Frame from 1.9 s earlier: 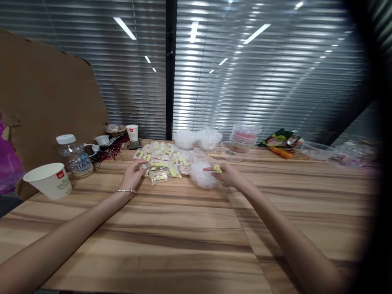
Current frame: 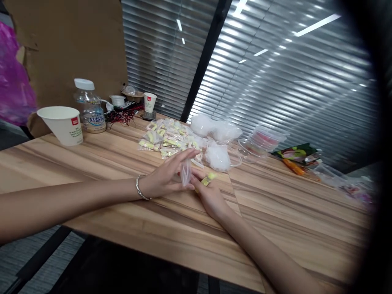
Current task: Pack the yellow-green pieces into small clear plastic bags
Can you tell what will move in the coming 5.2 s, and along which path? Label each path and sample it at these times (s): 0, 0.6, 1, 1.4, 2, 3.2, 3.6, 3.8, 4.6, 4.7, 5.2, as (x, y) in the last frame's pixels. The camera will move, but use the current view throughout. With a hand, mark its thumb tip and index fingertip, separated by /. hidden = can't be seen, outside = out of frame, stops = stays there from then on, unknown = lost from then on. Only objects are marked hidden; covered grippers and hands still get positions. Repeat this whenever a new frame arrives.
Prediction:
yellow-green piece: (208, 179) (202, 172) (200, 178) (199, 179) (190, 171) (196, 176) (192, 177) (192, 175) (186, 179) stops
small clear plastic bag: (186, 173) (184, 177) stops
left hand: (193, 190)/(198, 150) (189, 184)/(198, 162) (191, 192)/(199, 165) (191, 186)/(197, 163) (189, 184)/(198, 162) (189, 185)/(200, 168) stops
right hand: (192, 177)/(185, 168) (193, 174)/(190, 166) (205, 165)/(191, 170) (204, 165)/(191, 167) (193, 173)/(195, 171) (191, 176)/(194, 172) (196, 177)/(197, 171) (194, 175)/(198, 169) (190, 175)/(192, 169) (191, 175)/(192, 168) (192, 174)/(197, 168)

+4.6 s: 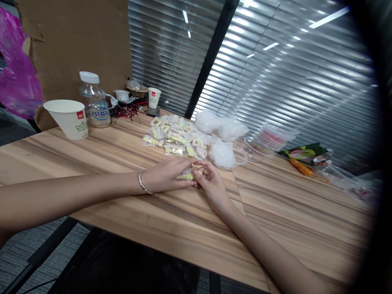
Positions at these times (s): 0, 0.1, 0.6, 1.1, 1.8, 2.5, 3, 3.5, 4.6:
right hand: (195, 171)/(196, 165) (195, 171)/(197, 165) (197, 170)/(201, 164) (193, 175)/(195, 174) (193, 174)/(188, 172) (192, 176)/(189, 174) (194, 174)/(192, 173) stops

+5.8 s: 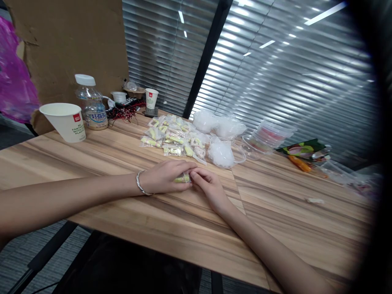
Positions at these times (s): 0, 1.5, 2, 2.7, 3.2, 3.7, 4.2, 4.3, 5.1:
yellow-green piece: (183, 178) (194, 174) (196, 173) (196, 172) (196, 171) (197, 171) stops
small clear plastic bag: (184, 178) (193, 172) (195, 171) (196, 169) stops
left hand: (190, 184)/(200, 173) (192, 182)/(205, 163) (194, 182)/(203, 164) (193, 180)/(200, 160) (191, 179)/(204, 162) (191, 178)/(206, 165) (191, 176)/(206, 167) (191, 176)/(206, 167) (190, 179)/(206, 175)
right hand: (192, 173)/(188, 178) (206, 166)/(203, 170) (209, 165)/(207, 169) (211, 164)/(208, 167) stops

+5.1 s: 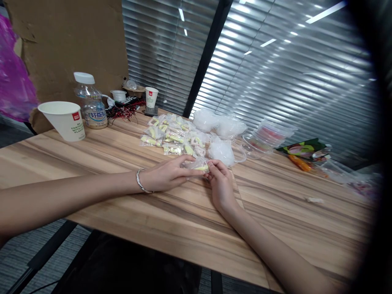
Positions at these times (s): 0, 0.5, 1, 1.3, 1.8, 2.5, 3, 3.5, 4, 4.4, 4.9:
yellow-green piece: (200, 169) (200, 166) (198, 164) (196, 164) (196, 165) (195, 167) (195, 168) (193, 170) stops
small clear plastic bag: (197, 167) (198, 169) (196, 169) (194, 169) (193, 169) (192, 172) (192, 172) (190, 174) stops
left hand: (190, 178)/(207, 175) (192, 174)/(204, 165) (191, 165)/(188, 172) (191, 163)/(188, 170) (191, 163)/(191, 170) (191, 166)/(187, 173) (192, 166)/(186, 174) unknown
right hand: (210, 163)/(208, 165) (214, 160)/(208, 164) (210, 162)/(206, 163) (208, 162)/(205, 165) (208, 162)/(205, 167) (207, 162)/(204, 167) (207, 162)/(204, 168) (206, 162)/(203, 169) (205, 162)/(202, 169) (204, 163)/(204, 171) (202, 164)/(200, 167)

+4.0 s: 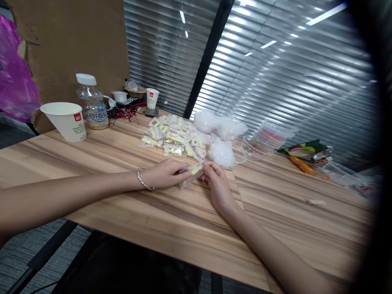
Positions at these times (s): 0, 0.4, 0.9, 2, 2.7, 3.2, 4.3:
small clear plastic bag: (191, 176) (191, 177) (189, 176) (187, 178) (187, 178) (186, 178) (192, 167)
left hand: (193, 174)/(186, 180) (193, 175)/(187, 179) (192, 172)/(193, 172) (193, 175)/(193, 174) (192, 174)/(192, 174) (193, 175)/(191, 175) (193, 173)/(196, 158)
right hand: (206, 163)/(203, 170) (204, 164)/(204, 172) (202, 165)/(200, 168) (199, 167)/(199, 171) (199, 167)/(198, 170) (198, 167)/(198, 170) (205, 164)/(205, 167)

